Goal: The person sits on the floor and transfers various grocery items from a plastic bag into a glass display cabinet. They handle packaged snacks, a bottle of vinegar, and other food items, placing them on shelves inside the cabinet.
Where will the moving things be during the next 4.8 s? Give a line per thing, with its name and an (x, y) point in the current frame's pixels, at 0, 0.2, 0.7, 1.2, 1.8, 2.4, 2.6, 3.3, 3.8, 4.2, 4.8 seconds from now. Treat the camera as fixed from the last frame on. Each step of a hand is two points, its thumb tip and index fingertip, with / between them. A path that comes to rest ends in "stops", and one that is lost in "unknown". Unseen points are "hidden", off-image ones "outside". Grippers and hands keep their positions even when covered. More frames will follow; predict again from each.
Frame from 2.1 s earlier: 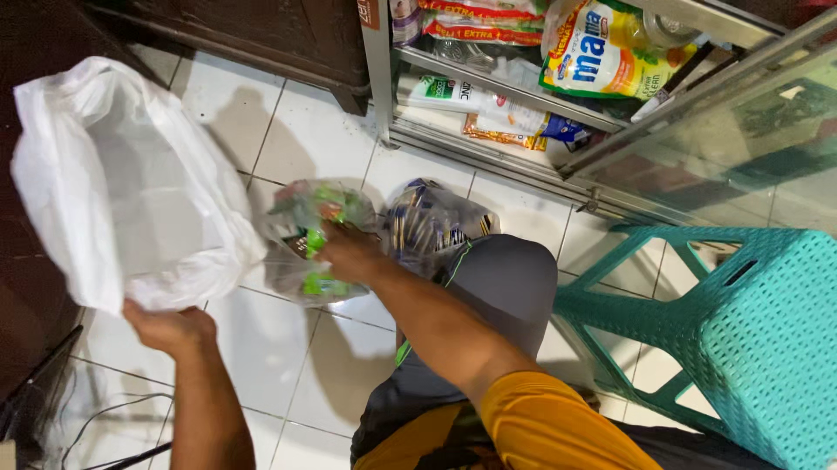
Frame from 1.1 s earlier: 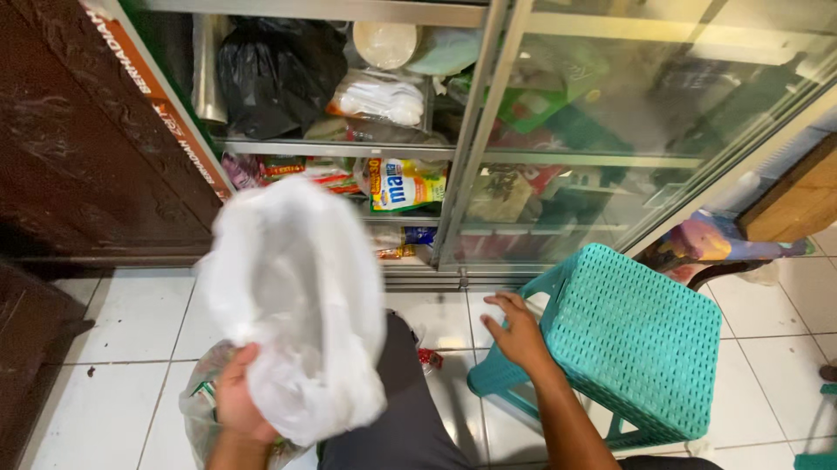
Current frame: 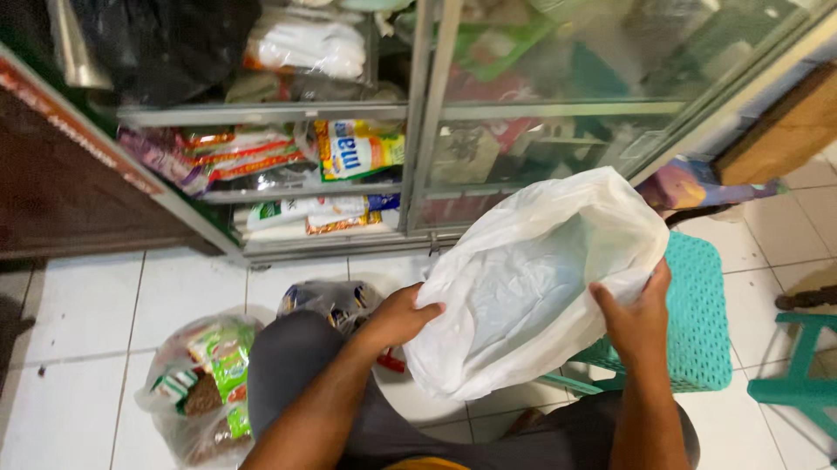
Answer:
white plastic bag: (536, 285) (496, 295) (495, 305) (551, 295) (708, 279) (650, 303) (652, 319) (630, 319) (644, 336) (626, 322) (626, 322)
left hand: (444, 306)/(442, 290) (431, 299)/(418, 277) (428, 299)/(428, 275) (493, 306)/(495, 252) (589, 213)/(597, 189) (455, 232)/(497, 243) (512, 271)/(506, 238) (541, 214)/(534, 204) (559, 231)/(556, 220) (482, 248)/(472, 222) (422, 211)/(404, 188)
right hand: (598, 287)/(651, 251) (569, 294)/(609, 255) (566, 286)/(595, 274) (661, 285)/(675, 267) (834, 342)/(830, 327) (761, 386)/(747, 352) (782, 380)/(762, 352) (570, 350)/(584, 305) (593, 355)/(604, 308) (618, 340)/(620, 326) (482, 412)/(475, 396)

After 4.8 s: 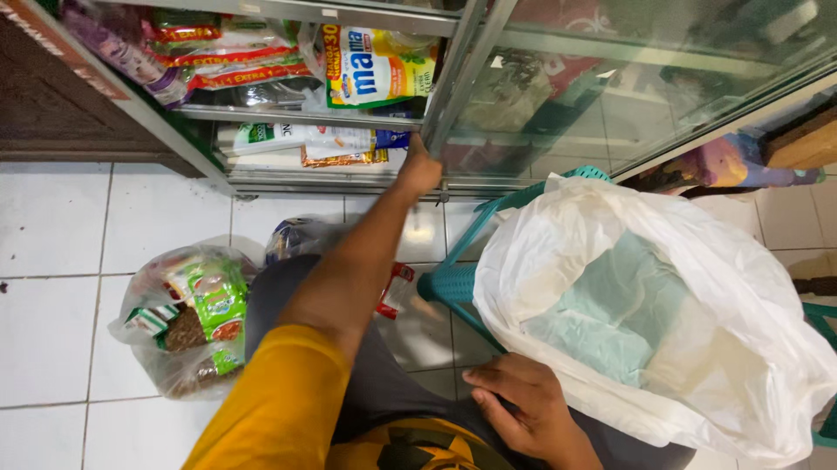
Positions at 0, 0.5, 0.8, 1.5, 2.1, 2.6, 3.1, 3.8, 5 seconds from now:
pink tissue multipack: hidden hidden hidden (401, 150) (386, 183) (376, 181) (381, 186) (361, 183) (392, 375)
white and blue pouch: (356, 140) (356, 140) (356, 140) (356, 140) (320, 166) (320, 182) (346, 196) stops
left hand: (431, 159)/(414, 129) (427, 141)/(426, 142) (433, 131)/(437, 136) (356, 136)/(369, 138) (363, 212)/(371, 209) (345, 172)/(307, 176) (386, 194)/(335, 177) (333, 172)/(318, 180) (249, 373)/(286, 371)
right hand: (478, 392)/(473, 375) (473, 384)/(467, 368) (473, 379)/(468, 364) (447, 382)/(446, 369) (432, 393)/(425, 382) (420, 388)/(415, 378) (419, 374)/(413, 367) (403, 301)/(398, 286) (545, 397)/(500, 339)

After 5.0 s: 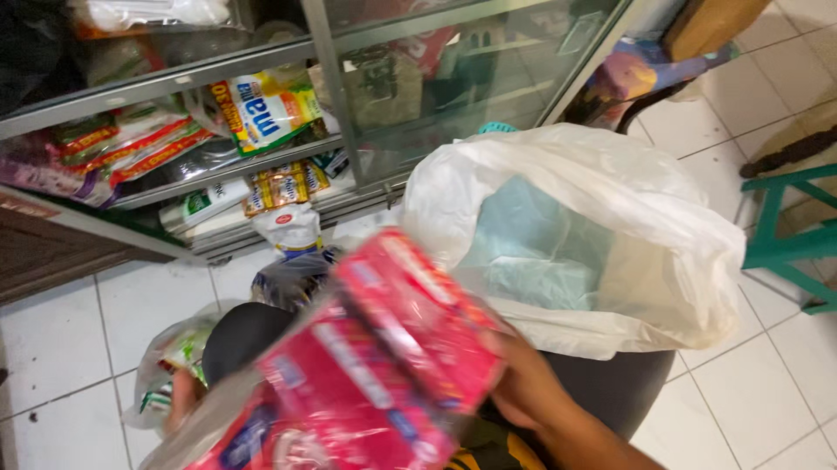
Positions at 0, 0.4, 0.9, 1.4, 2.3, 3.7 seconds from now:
white plastic bag: (573, 238) (573, 238) (573, 238) (573, 238) (537, 184) (559, 176)
pink tissue multipack: (366, 366) (567, 291) (620, 237) (622, 241) (552, 207) (565, 199)
left hand: (244, 408)/(282, 398) (432, 307)/(446, 289) (512, 186)/(492, 165) (500, 210)/(507, 203) (493, 235)/(454, 169) (483, 230)/(456, 187)
right hand: (488, 335)/(449, 301) (724, 335)/(673, 293) (739, 293)/(688, 268) (764, 290)/(704, 254) (651, 257)/(644, 229) (674, 221)/(661, 214)

